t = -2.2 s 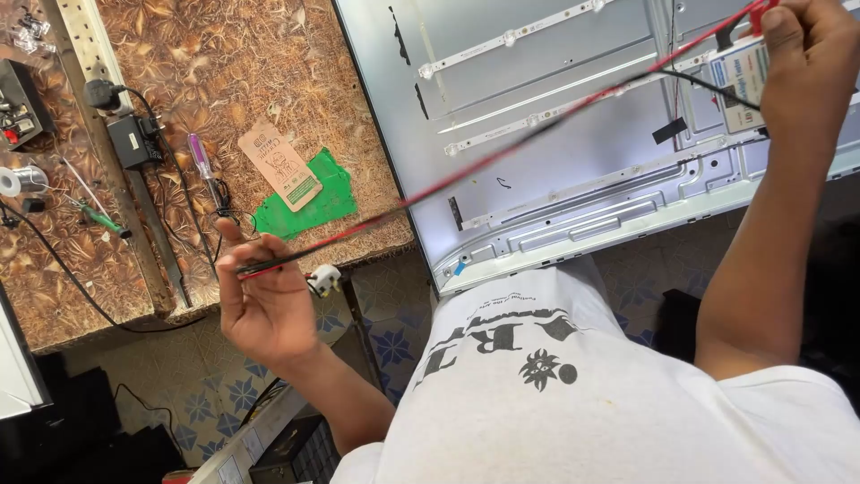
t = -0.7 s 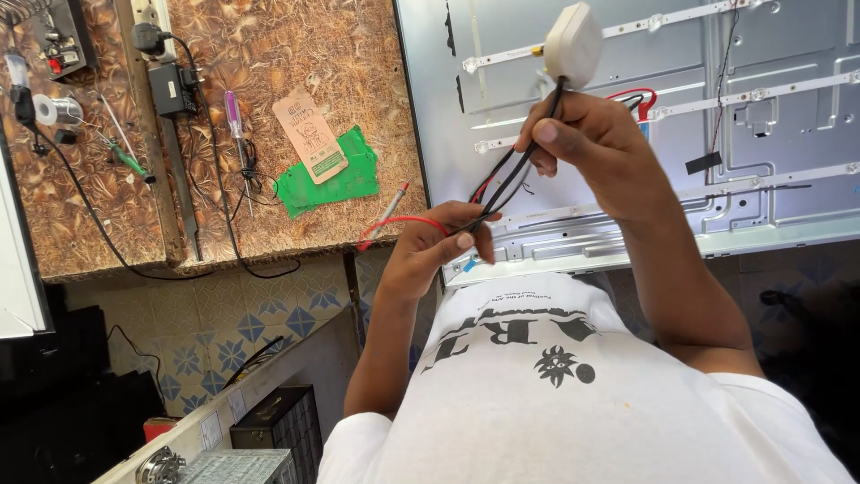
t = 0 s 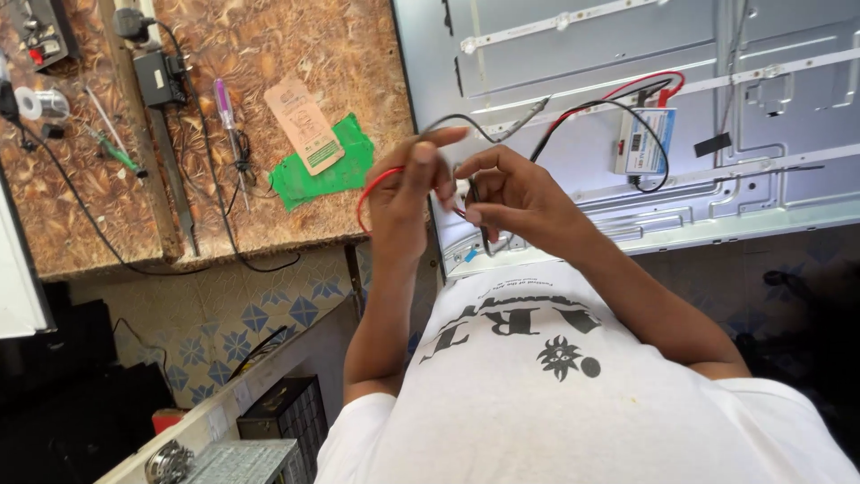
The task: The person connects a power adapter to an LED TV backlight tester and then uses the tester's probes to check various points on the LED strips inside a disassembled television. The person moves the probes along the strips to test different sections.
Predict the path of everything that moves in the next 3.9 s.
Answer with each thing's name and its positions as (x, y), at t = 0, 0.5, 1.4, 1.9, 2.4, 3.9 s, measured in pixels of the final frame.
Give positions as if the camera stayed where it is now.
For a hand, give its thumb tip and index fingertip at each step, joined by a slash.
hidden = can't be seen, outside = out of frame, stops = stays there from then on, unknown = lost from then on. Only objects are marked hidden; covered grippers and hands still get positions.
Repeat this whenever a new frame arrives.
white power plug with black cord: hidden hidden (739, 152) (610, 209) (569, 200) outside
black-tipped test probe with black lead: (521, 121) (420, 112) (463, 121) stops
left hand: (422, 148)/(456, 134) (283, 138)/(303, 132) (569, 219)/(562, 219) (607, 191)/(620, 177) (563, 171)/(562, 210) (556, 135)/(577, 113)
right hand: (469, 215)/(462, 180) (855, 241)/outside (802, 273)/(789, 243) (625, 196)/(574, 196) (583, 208)/(578, 227) outside

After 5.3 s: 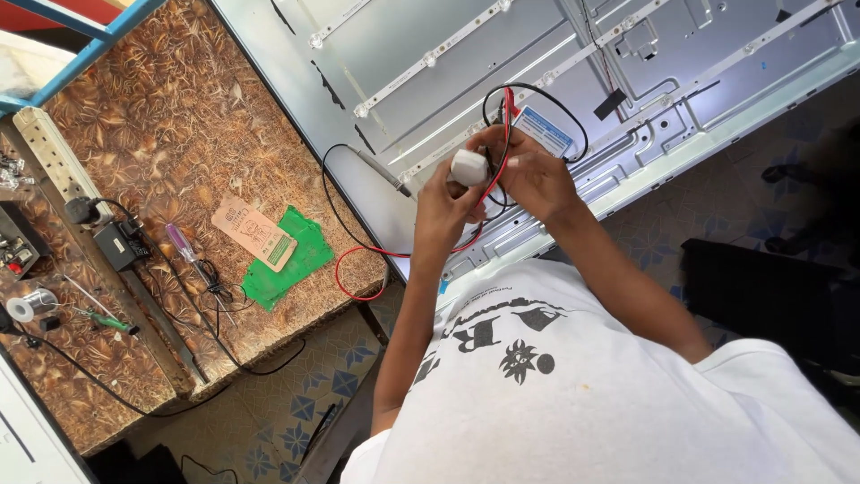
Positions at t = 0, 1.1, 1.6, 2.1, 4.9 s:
white and blue LED backlight tester: (542, 132) (526, 140) (532, 73) (504, 89) (514, 79)
right hand: (508, 162)/(482, 131) (512, 164)/(526, 120) (567, 106)/(507, 104) (539, 99)/(499, 122) (508, 112)/(527, 55)

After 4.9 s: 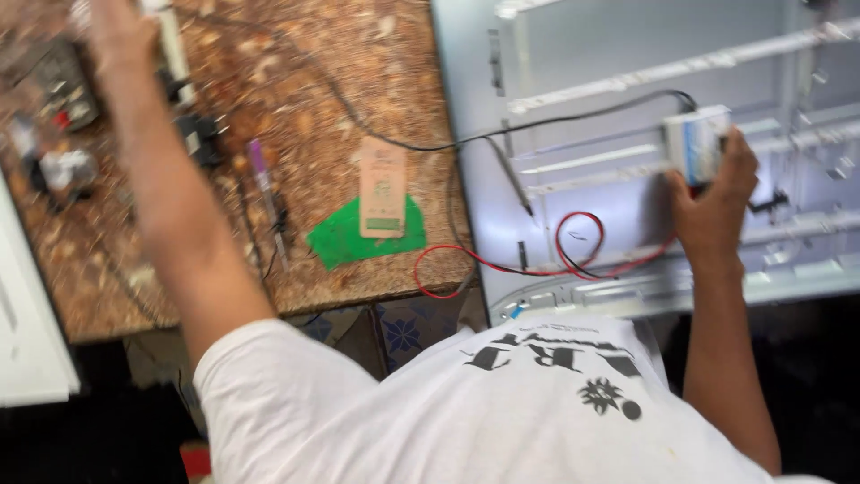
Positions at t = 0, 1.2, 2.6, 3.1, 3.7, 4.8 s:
white and blue LED backlight tester: (699, 145) (709, 185) (709, 185) (709, 185) (728, 187) (682, 145)
red-tipped test probe with red lead: hidden hidden (490, 297) outside outside hidden
black-tipped test probe with black lead: (511, 175) (502, 171) hidden outside outside hidden
right hand: (672, 174)/(734, 130) (524, 198)/(514, 173) outside outside outside unknown

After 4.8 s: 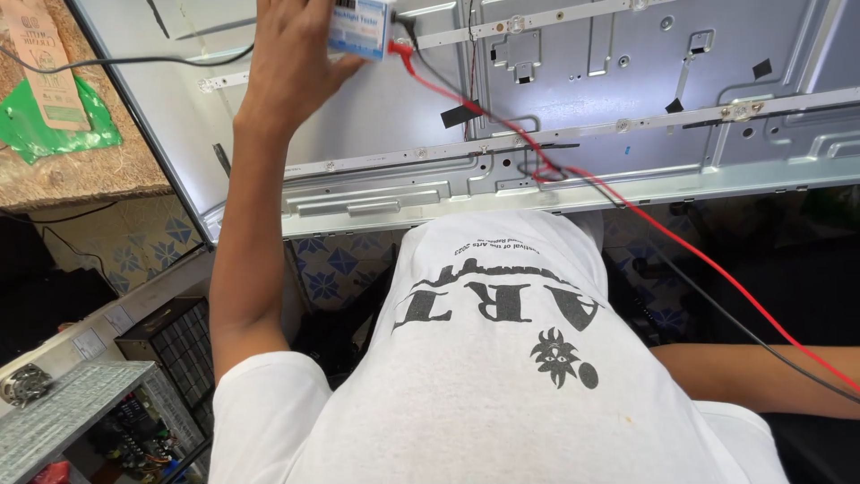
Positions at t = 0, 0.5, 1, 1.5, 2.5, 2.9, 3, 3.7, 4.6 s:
white and blue LED backlight tester: (352, 27) (353, 20) (355, 12) (357, 0) stops
red-tipped test probe with red lead: hidden (643, 218) (599, 208) (495, 179) (426, 191) (429, 191) stops
black-tipped test probe with black lead: hidden (672, 235) (621, 219) (525, 211) (544, 185) (534, 184) stops

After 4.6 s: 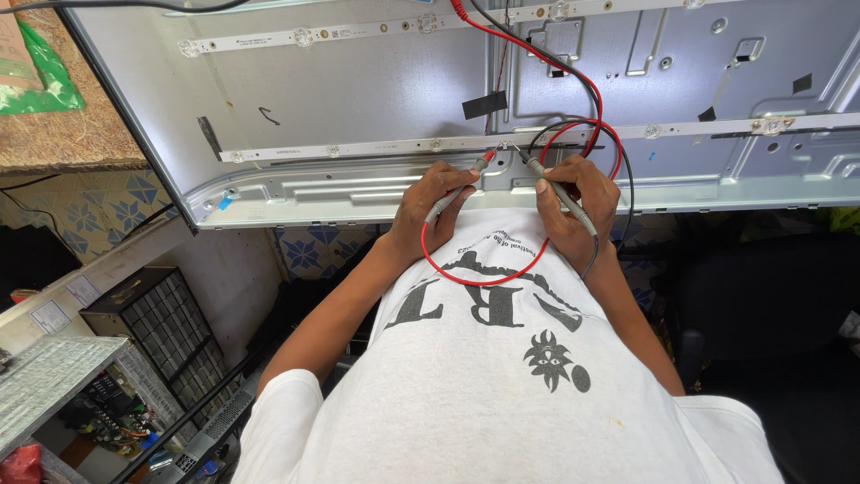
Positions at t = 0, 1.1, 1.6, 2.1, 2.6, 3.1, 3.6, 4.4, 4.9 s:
red-tipped test probe with red lead: (457, 188) (460, 187) (460, 187) (460, 187) (466, 185) (465, 187) (465, 187) (451, 134) (467, 78)
black-tipped test probe with black lead: (559, 191) (559, 190) (558, 190) (558, 190) (557, 195) (561, 196) (561, 195) (603, 140) (580, 87)
left hand: (470, 187)/(481, 175) (475, 188)/(486, 175) (474, 188)/(486, 176) (473, 189)/(483, 179) (473, 188)/(488, 176) (475, 188)/(488, 176) (473, 188)/(485, 177) (459, 133)/(469, 115) (482, 76)/(489, 56)
right hand: (544, 177)/(549, 179) (546, 177)/(549, 179) (546, 177)/(548, 179) (545, 177)/(548, 179) (542, 177)/(542, 180) (544, 178)/(543, 182) (545, 176)/(545, 180) (591, 126)/(590, 121) (563, 74)/(567, 64)

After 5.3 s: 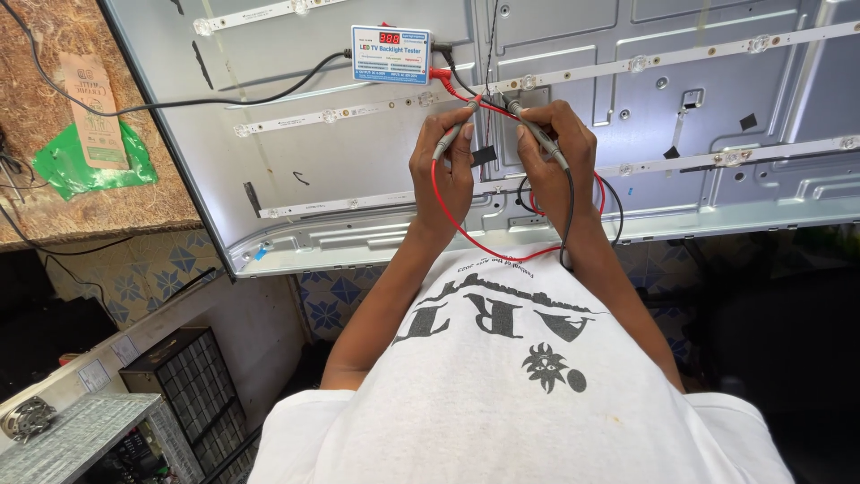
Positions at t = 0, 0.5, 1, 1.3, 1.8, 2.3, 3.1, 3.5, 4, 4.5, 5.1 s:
red-tipped test probe with red lead: (453, 130) (455, 131) (456, 130) (457, 130) (464, 138) (467, 140) (464, 137) (437, 48) (444, 17) stops
black-tipped test probe with black lead: (539, 134) (539, 136) (536, 136) (535, 136) (521, 148) (527, 148) (526, 141) (580, 38) outside outside (532, 2)
left hand: (464, 126)/(470, 110) (467, 125)/(473, 110) (468, 124)/(474, 109) (467, 125)/(473, 109) (474, 135)/(480, 117) (476, 134)/(482, 118) (472, 130)/(478, 116) (446, 52)/(451, 30) (456, 15)/outside stops
right hand: (524, 123)/(525, 117) (526, 123)/(524, 119) (524, 125)/(523, 119) (522, 125)/(521, 118) (510, 138)/(509, 134) (518, 135)/(514, 130) (519, 132)/(515, 125) (564, 41)/(565, 24) outside outside outside

